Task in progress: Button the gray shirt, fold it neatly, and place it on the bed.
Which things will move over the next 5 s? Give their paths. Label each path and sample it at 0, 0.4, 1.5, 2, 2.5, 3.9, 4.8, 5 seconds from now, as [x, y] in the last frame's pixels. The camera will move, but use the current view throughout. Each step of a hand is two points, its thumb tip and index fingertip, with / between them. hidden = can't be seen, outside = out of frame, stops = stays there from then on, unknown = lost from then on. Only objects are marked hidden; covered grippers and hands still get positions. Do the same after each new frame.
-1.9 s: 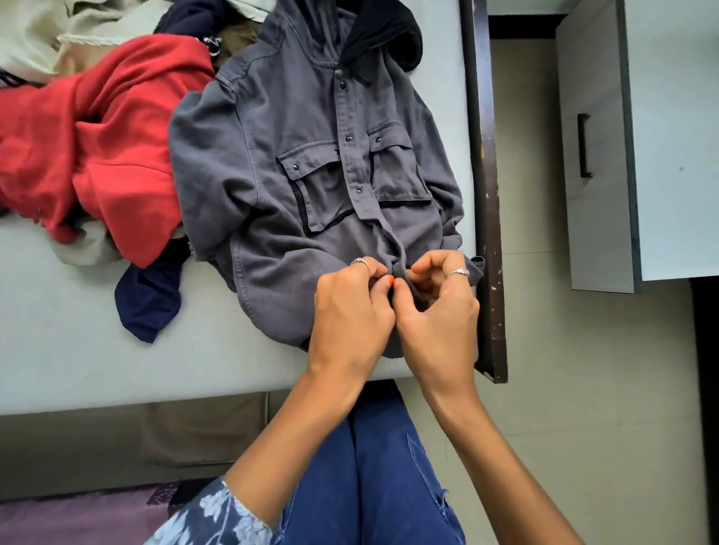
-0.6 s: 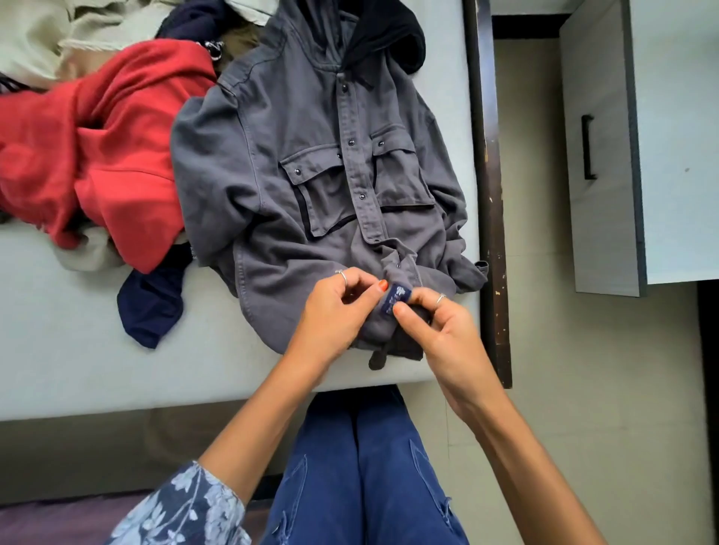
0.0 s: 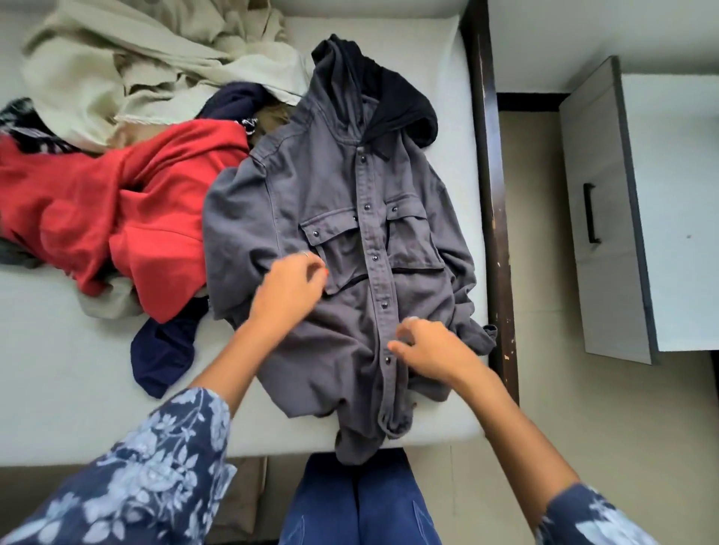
gray hooded button shirt: [359, 264] [359, 264] [341, 240] [481, 26] hidden hidden hidden hidden
left hand: [321, 272]/[324, 270] [282, 163]/[269, 141] [208, 50]/[218, 43] unknown
right hand: [387, 343]/[397, 338] [424, 204]/[429, 198] [433, 143]/[420, 149] outside unknown

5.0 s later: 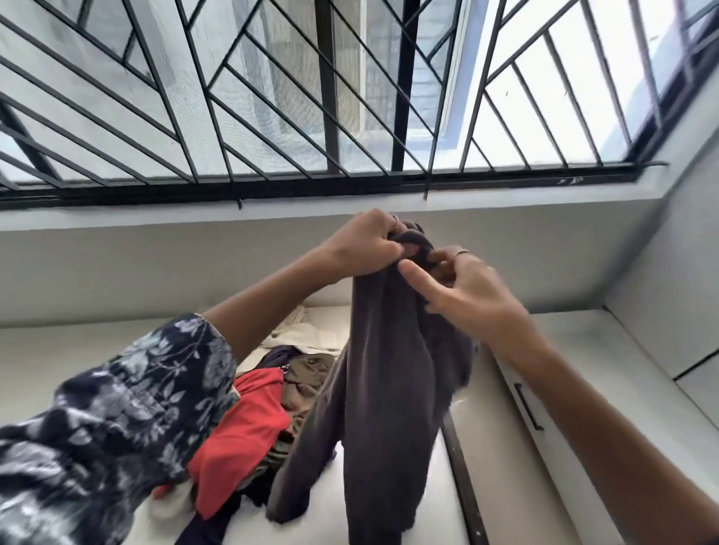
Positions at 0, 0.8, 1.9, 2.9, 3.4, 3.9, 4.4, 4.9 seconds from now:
gray hooded button shirt: [393, 382] [379, 381] [359, 450] [352, 433] [330, 430] [327, 431] [322, 421] [322, 433]
left hand: [410, 250]/[404, 264] [265, 306]/[263, 245] [211, 314]/[221, 311] [287, 353]/[270, 346] [272, 362]/[262, 374] [268, 376]/[286, 390] [235, 364]/[226, 385] [231, 329]/[241, 337]
right hand: [399, 264]/[419, 263] [495, 290]/[483, 280] [480, 285]/[469, 279] [352, 373]/[356, 357] [240, 423]/[266, 400] [285, 349]/[276, 357] [282, 357]/[282, 360] [269, 357]/[267, 351]

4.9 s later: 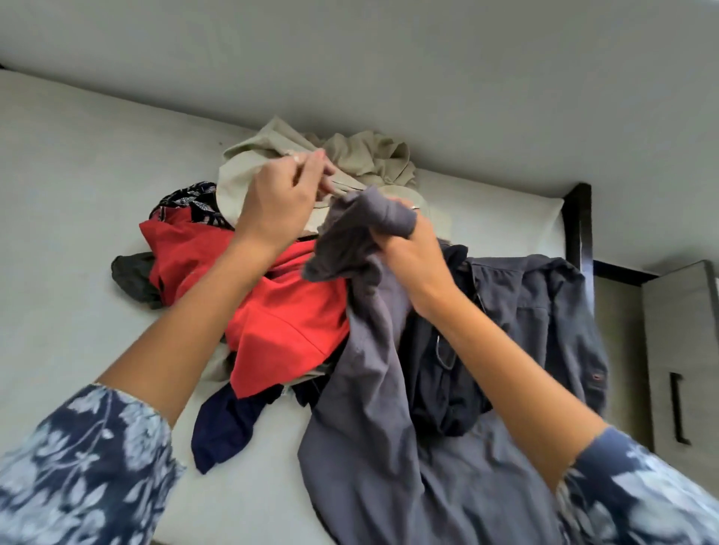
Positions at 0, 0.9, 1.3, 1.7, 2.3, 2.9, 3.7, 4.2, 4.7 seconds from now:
gray hooded button shirt: [438, 399] [476, 441] [520, 431] [517, 445] [513, 440] [530, 449] [509, 428] [504, 416] [505, 416]
left hand: [318, 151]/[334, 174] [334, 460]/[328, 443] outside/[436, 520] [485, 527]/[467, 533] [503, 401]/[486, 415] [487, 353]/[505, 369] [498, 320]/[482, 307] [456, 255]/[455, 256] [502, 296]/[511, 296]
right hand: [374, 230]/[371, 217] [543, 187]/[531, 183] outside/[696, 277] [680, 333]/[652, 317] [483, 436]/[523, 389] [502, 465]/[452, 473] [448, 478]/[458, 504] [445, 494]/[446, 487] [430, 514]/[430, 507]

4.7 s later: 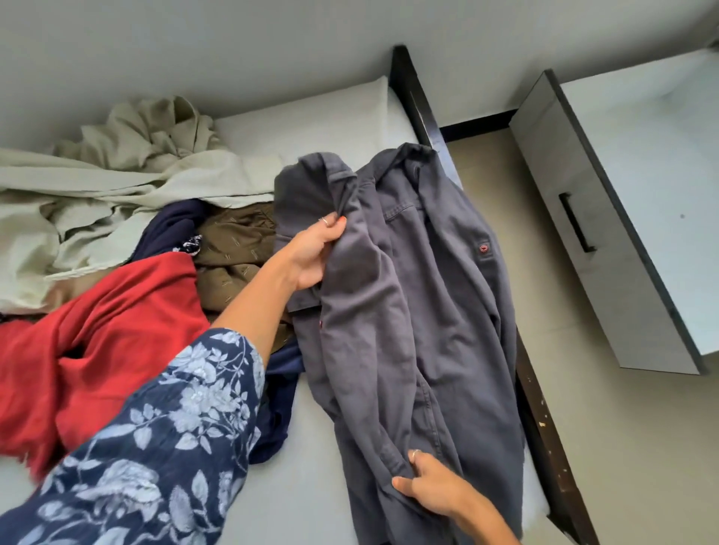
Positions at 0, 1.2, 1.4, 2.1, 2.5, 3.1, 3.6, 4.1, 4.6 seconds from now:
gray hooded button shirt: [410, 343] [427, 361] [429, 348] [455, 378] [431, 355] [425, 384] [379, 425] [377, 366] [381, 358]
left hand: [347, 224]/[352, 220] [506, 275]/[514, 256] [521, 290]/[509, 293] [506, 281]/[529, 284] [493, 139]/[472, 166] outside [83, 137]/[100, 150] [429, 456]/[424, 394] [451, 475]/[440, 465]
right hand: [385, 479]/[393, 460] [525, 433]/[524, 418] [498, 408]/[494, 414] [540, 405]/[541, 393] [490, 431]/[494, 423] [481, 519]/[453, 474] [384, 362]/[387, 385] [444, 364]/[388, 365] [436, 451]/[419, 428]

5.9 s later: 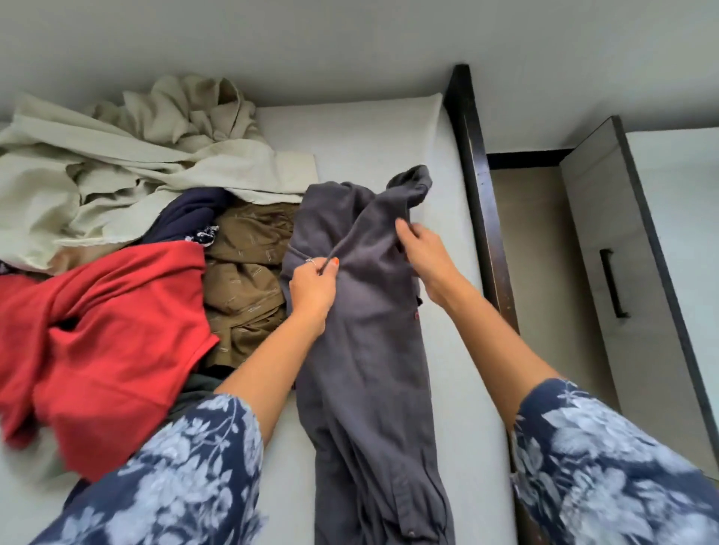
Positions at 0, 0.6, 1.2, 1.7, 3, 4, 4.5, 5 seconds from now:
gray hooded button shirt: [368, 348] [376, 374] [371, 368] [366, 374] [367, 312] [387, 424] [373, 338] [379, 315]
left hand: [333, 258]/[337, 264] [366, 361]/[316, 328] [383, 450]/[390, 403] [369, 429]/[386, 405] [348, 373]/[346, 391] [401, 527]/[389, 522] [313, 242]/[339, 271] [349, 300]/[317, 287]
right hand: [395, 218]/[387, 228] [394, 482]/[407, 474] [402, 534]/[438, 520] [428, 471]/[399, 467] [391, 363]/[432, 341] [423, 500]/[438, 490] [408, 300]/[432, 257] [376, 281]/[398, 254]

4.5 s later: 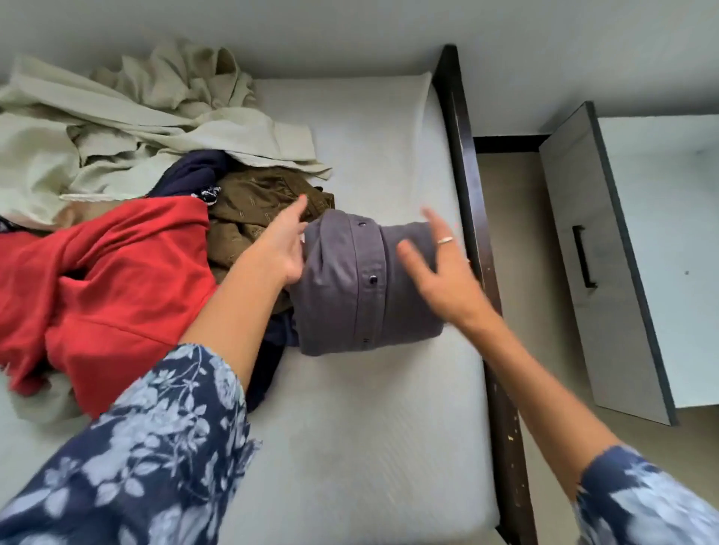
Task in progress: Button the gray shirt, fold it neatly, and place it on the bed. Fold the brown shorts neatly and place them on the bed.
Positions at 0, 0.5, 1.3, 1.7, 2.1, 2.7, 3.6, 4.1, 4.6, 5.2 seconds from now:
gray hooded button shirt: [368, 283] [370, 256] [356, 243] [350, 240] [375, 297] [408, 369] [436, 195] [408, 82] [405, 86] [371, 89]
left hand: [315, 196]/[337, 226] [345, 258]/[314, 247] [308, 249]/[304, 252] [252, 267]/[269, 275] [338, 375]/[373, 397] [369, 378]/[342, 376] [396, 208]/[379, 219] [383, 106]/[361, 64] [363, 129]/[361, 97] [128, 182]/[121, 163]
right hand: [402, 243]/[423, 209] [370, 240]/[390, 217] [375, 313]/[364, 269] [371, 244]/[386, 219] [424, 298]/[414, 293] [464, 447]/[463, 425] [454, 204]/[445, 211] [417, 104]/[431, 68] [415, 131]/[428, 100] [368, 190]/[334, 147]

